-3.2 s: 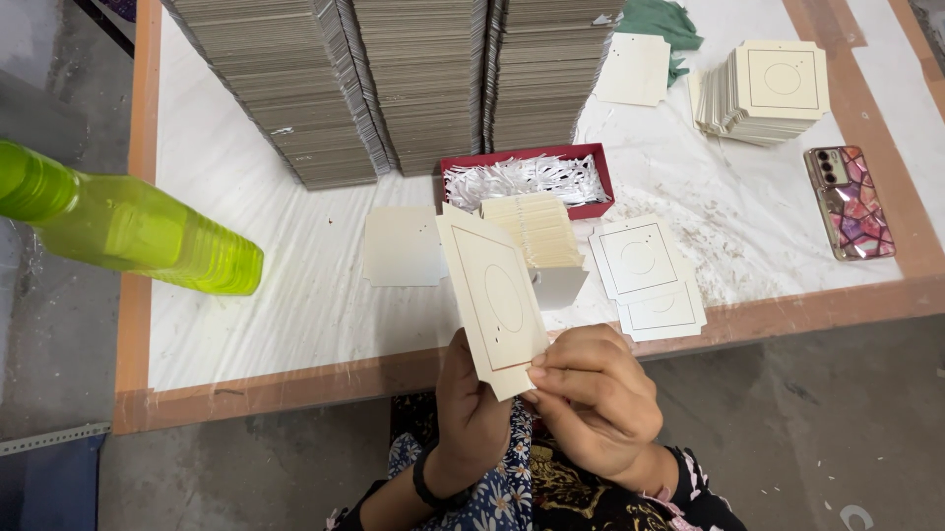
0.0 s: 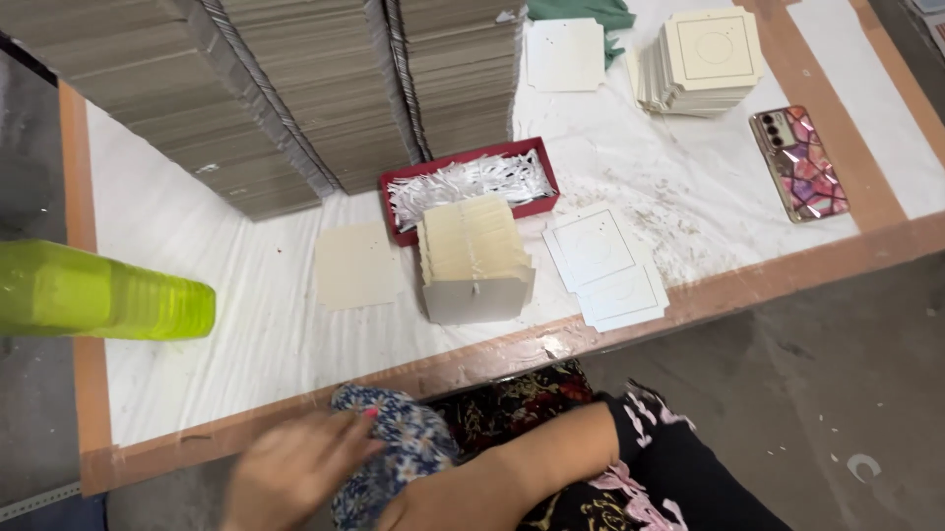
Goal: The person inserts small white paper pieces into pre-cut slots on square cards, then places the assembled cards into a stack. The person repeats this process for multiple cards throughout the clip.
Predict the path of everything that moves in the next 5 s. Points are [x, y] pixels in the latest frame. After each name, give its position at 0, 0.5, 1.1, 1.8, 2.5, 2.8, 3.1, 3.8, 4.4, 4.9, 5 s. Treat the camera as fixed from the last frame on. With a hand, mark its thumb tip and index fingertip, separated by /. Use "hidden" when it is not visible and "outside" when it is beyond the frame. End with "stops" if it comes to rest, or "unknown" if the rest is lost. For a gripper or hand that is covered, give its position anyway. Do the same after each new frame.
small white paper strip: hidden hidden hidden hidden hidden hidden hidden hidden [500, 314] [470, 341] [474, 347]

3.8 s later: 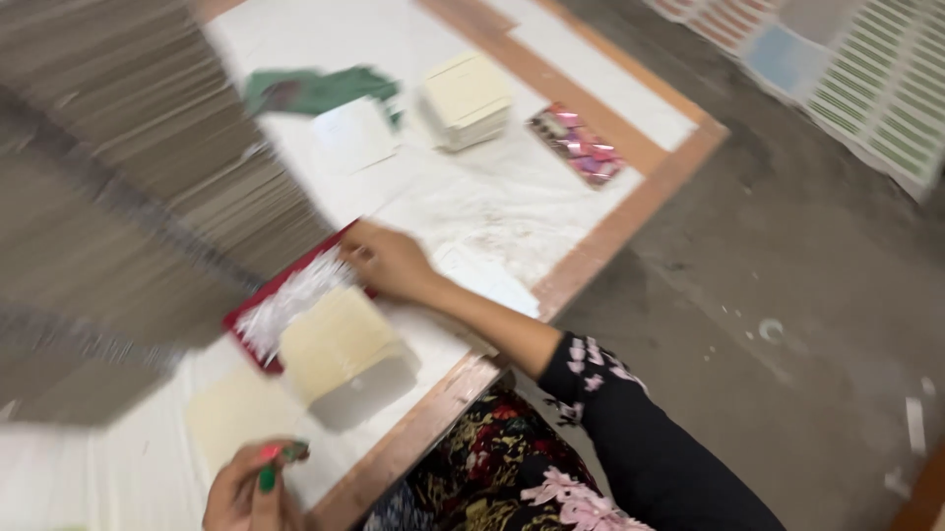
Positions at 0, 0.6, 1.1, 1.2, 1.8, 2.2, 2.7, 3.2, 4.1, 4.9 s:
small white paper strip: hidden [373, 392] [357, 430] [364, 433] [365, 431] [365, 433] [366, 439] [366, 433] [367, 434] [371, 424]
left hand: [268, 473]/[274, 456] [365, 407]/[351, 391] [354, 429]/[362, 431] [357, 431]/[362, 432] [363, 443]/[351, 428] [365, 443]/[354, 429] [356, 444]/[360, 429] [358, 437]/[361, 426] [359, 443]/[364, 426] [357, 440]/[350, 428]
right hand: [343, 258]/[345, 252] [388, 390]/[389, 392] [383, 441]/[370, 441] [383, 439]/[371, 439] [381, 430]/[369, 423] [375, 436]/[370, 428] [371, 438]/[368, 431] [366, 445]/[365, 430] [368, 434]/[363, 419] [385, 420]/[378, 389]

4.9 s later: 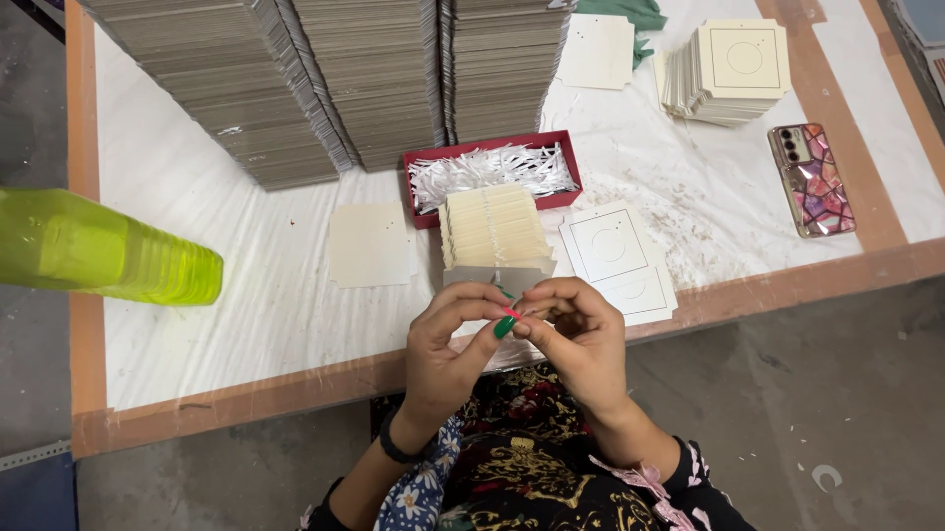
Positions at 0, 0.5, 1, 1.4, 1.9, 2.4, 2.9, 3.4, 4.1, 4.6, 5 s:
cream square card with printed circle: [607, 245] [607, 245] [607, 245] [607, 245] [607, 245] [596, 243] [625, 253] [519, 330] [523, 286] [529, 286] [520, 297]
small white paper strip: [517, 319] [512, 339] [503, 330] [500, 328] [504, 323] hidden hidden hidden [498, 327] [506, 323] [536, 304]
left hand: [504, 325]/[504, 311] [500, 346]/[504, 339] [493, 325]/[463, 273] [492, 323]/[458, 274] [493, 323]/[464, 279] [493, 319]/[490, 286] [491, 316]/[493, 294] [506, 326]/[515, 299] [487, 331]/[478, 307] [493, 324]/[480, 311] [482, 315]/[472, 279]
right hand: [524, 323]/[531, 293] [513, 354]/[527, 270] [503, 345]/[502, 334] [506, 338]/[507, 333] [507, 331]/[509, 322] [597, 205]/[602, 198] [657, 209]/[654, 205] [559, 265]/[563, 261] [504, 330]/[511, 318] [503, 334]/[510, 307] [539, 308]/[543, 310]

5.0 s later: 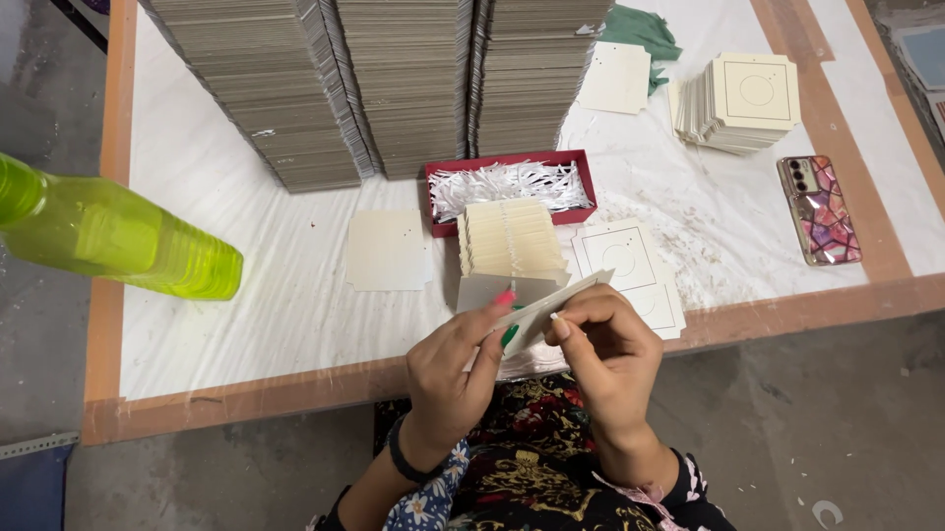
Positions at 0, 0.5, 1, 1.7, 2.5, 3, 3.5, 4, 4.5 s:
cream square card with printed circle: [543, 310] [552, 306] [538, 297] [506, 262] [485, 273] [520, 299] [479, 296] [471, 314] [502, 286]
small white paper strip: [555, 317] [551, 321] [562, 328] [545, 322] [523, 349] [511, 351] [516, 354] [526, 342] hidden
left hand: [502, 326]/[496, 290] [505, 340]/[516, 327] [522, 362]/[533, 355] [526, 370]/[522, 354] [517, 334]/[501, 330] [494, 348]/[489, 342] [508, 350]/[492, 343] [508, 359]/[495, 346] [487, 332]/[466, 306]
right hand: [559, 322]/[562, 323] [557, 321]/[560, 320] [564, 326]/[565, 328] [556, 336]/[554, 326] [530, 351]/[530, 339] [528, 355]/[529, 346] [524, 367]/[518, 350] [530, 357]/[528, 343] [525, 295]/[528, 287]

